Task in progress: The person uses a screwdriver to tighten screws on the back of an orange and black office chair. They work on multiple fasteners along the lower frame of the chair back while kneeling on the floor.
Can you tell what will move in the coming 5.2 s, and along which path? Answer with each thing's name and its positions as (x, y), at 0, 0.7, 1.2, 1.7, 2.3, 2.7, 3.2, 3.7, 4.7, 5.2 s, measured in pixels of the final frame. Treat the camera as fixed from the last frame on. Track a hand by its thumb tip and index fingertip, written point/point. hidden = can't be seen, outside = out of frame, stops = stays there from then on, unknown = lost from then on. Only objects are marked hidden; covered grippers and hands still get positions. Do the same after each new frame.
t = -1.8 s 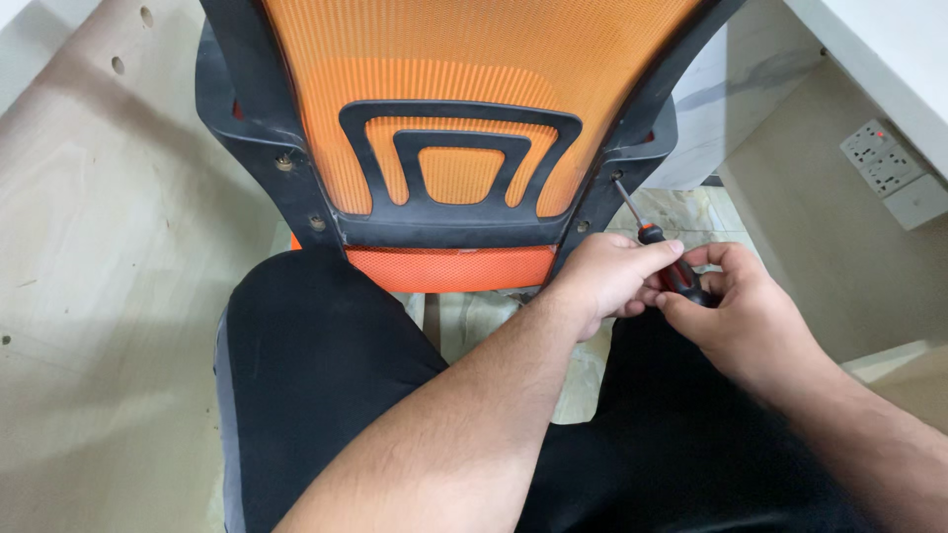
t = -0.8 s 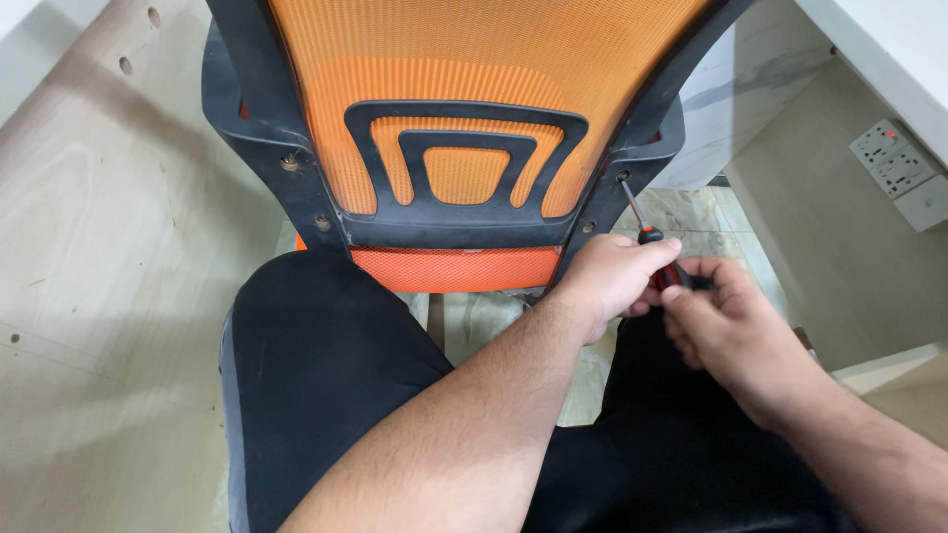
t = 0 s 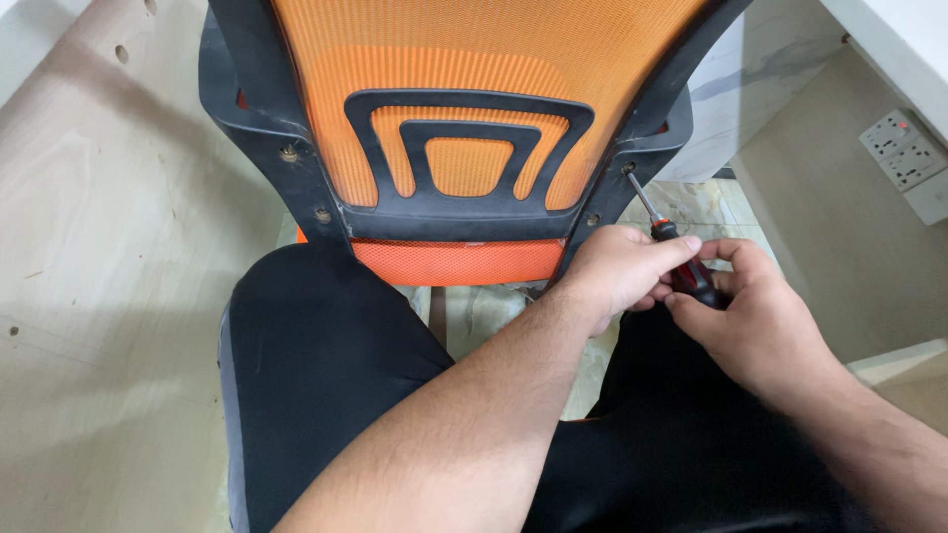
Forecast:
left hand: (690, 244)/(680, 273) (680, 239)/(677, 266) (685, 238)/(674, 270) (686, 234)/(672, 268) (683, 244)/(670, 268) (687, 242)/(673, 270) (684, 237)/(670, 267) (684, 235)/(670, 264) (678, 231)/(667, 260) (679, 226)/(664, 262)
right hand: (684, 304)/(705, 263) (682, 274)/(668, 270) (678, 283)/(675, 260) (693, 297)/(692, 263) (681, 295)/(693, 265) (685, 291)/(688, 263) (674, 286)/(677, 256) (677, 296)/(685, 255) (674, 291)/(670, 256) (681, 292)/(680, 265)

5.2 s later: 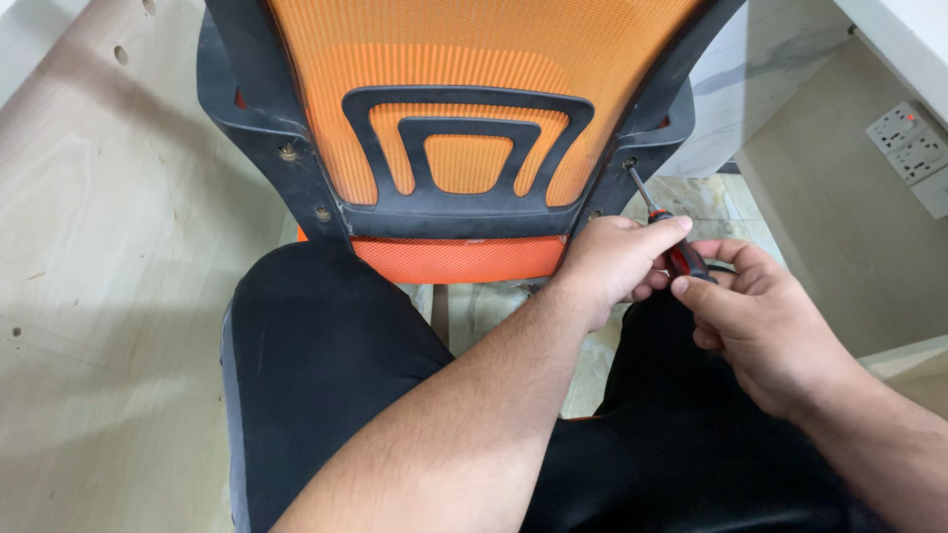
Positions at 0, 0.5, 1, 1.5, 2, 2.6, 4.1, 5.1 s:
right hand: (685, 287)/(684, 260) (680, 280)/(681, 266) (679, 268)/(676, 246) (693, 257)/(661, 272) (693, 275)/(666, 272) (700, 270)/(683, 258) (682, 270)/(680, 252) (680, 279)/(681, 252)

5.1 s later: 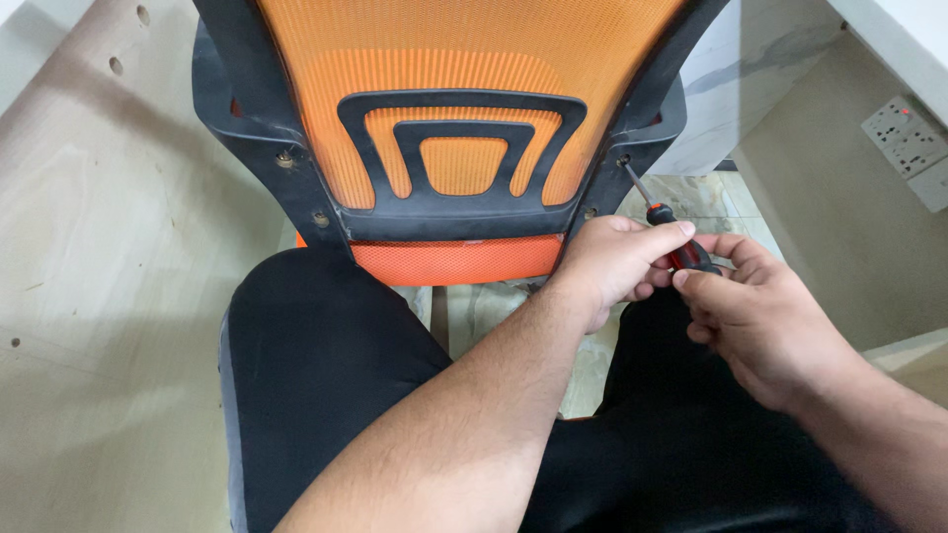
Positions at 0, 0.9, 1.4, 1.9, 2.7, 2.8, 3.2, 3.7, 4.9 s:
left hand: (688, 226)/(672, 258) (680, 220)/(671, 251) (680, 220)/(678, 252) (675, 224)/(676, 254) (674, 224)/(672, 251) (668, 225)/(672, 250) (671, 226)/(673, 251) (668, 226)/(673, 252) (683, 228)/(670, 252)
right hand: (683, 279)/(684, 252) (700, 264)/(687, 247) (705, 264)/(687, 247) (703, 268)/(681, 253) (703, 262)/(662, 268) (699, 268)/(674, 259) (702, 266)/(665, 260) (694, 264)/(663, 250) (677, 271)/(667, 255)

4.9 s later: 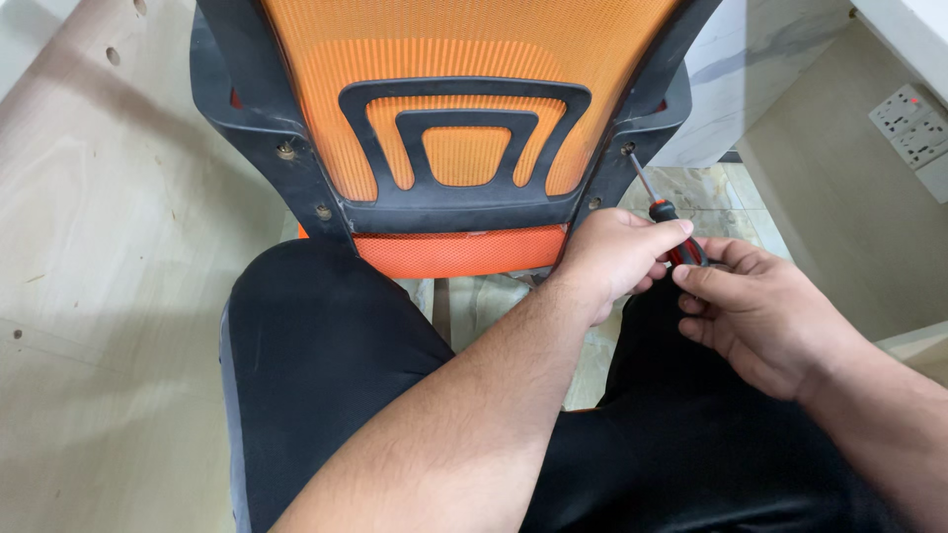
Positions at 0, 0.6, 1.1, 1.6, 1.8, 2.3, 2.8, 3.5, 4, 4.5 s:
left hand: (688, 225)/(675, 250) (683, 224)/(674, 252) (691, 226)/(675, 245) (687, 219)/(676, 246) (669, 216)/(667, 244) (675, 215)/(660, 245) (678, 214)/(666, 241) (691, 226)/(686, 259) (686, 227)/(680, 257) (589, 203)/(595, 203)
right hand: (682, 269)/(672, 252) (699, 260)/(679, 271) (701, 259)/(688, 265) (673, 271)/(674, 267) (694, 259)/(662, 275) (696, 263)/(664, 274) (699, 259)/(667, 265) (692, 265)/(688, 260) (688, 261)/(688, 263) (685, 258)/(678, 267)

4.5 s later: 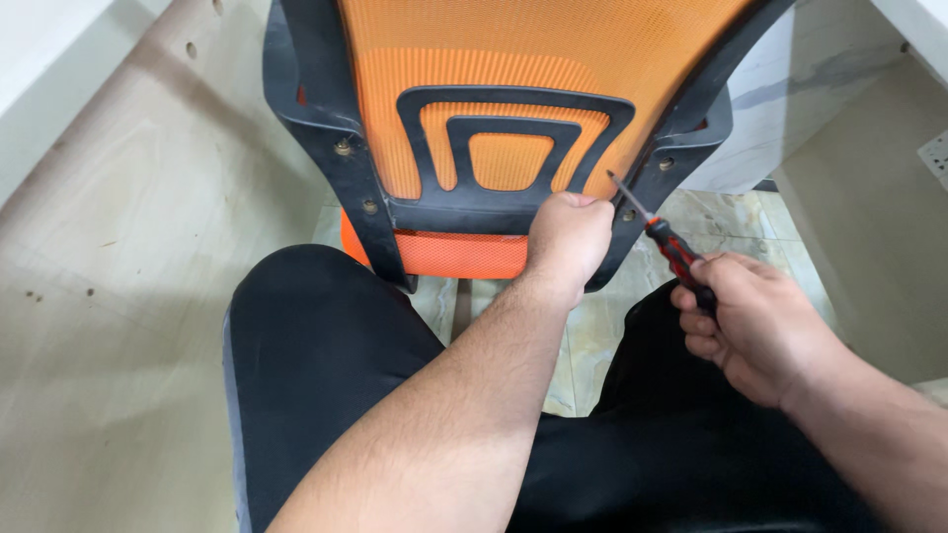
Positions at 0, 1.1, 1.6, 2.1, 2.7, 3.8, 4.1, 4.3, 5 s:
red and black screwdriver: (668, 243) (567, 238) (527, 251) (548, 261) (557, 264) (572, 270) (571, 266) (571, 271) (569, 276)
orange and black office chair: (507, 136) (512, 144) (469, 153) (467, 152) (471, 152) (477, 145) stops
left hand: (604, 211)/(609, 211) (408, 190)/(355, 220) (433, 218)/(365, 232) (467, 226)/(435, 243) (475, 223)/(461, 236) (546, 239)/(555, 247) (549, 238)/(553, 248) (554, 241)/(568, 254) (559, 244)/(562, 263)
right hand: (699, 267)/(692, 275) (605, 258)/(598, 266) (574, 276)/(566, 276) (594, 298)/(580, 293) (599, 306)/(588, 292) (613, 279)/(598, 275) (613, 302)/(611, 279) (613, 273)/(605, 284) (598, 312)/(601, 286)

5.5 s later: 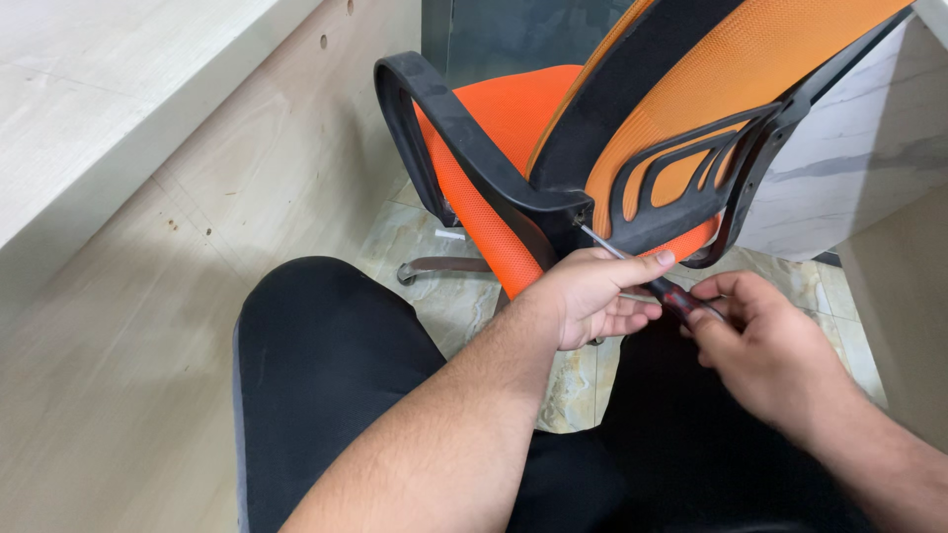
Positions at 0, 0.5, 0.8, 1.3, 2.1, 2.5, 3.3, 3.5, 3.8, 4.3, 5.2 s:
left hand: (666, 258)/(661, 280) (621, 216)/(594, 261) (588, 210)/(574, 283) (614, 236)/(622, 251) (632, 250)/(636, 263) (639, 253)/(640, 271) (650, 252)/(641, 274) (650, 257)/(639, 274) (653, 258)/(648, 275) stops
right hand: (695, 321)/(699, 307) (678, 317)/(694, 295) (678, 314)/(692, 283) (675, 291)/(660, 299) (683, 310)/(677, 294) (675, 338)/(685, 298) (676, 346)/(697, 284) (693, 318)/(679, 300) (678, 340)/(696, 289) (669, 339)/(684, 286) (689, 305)/(672, 304)

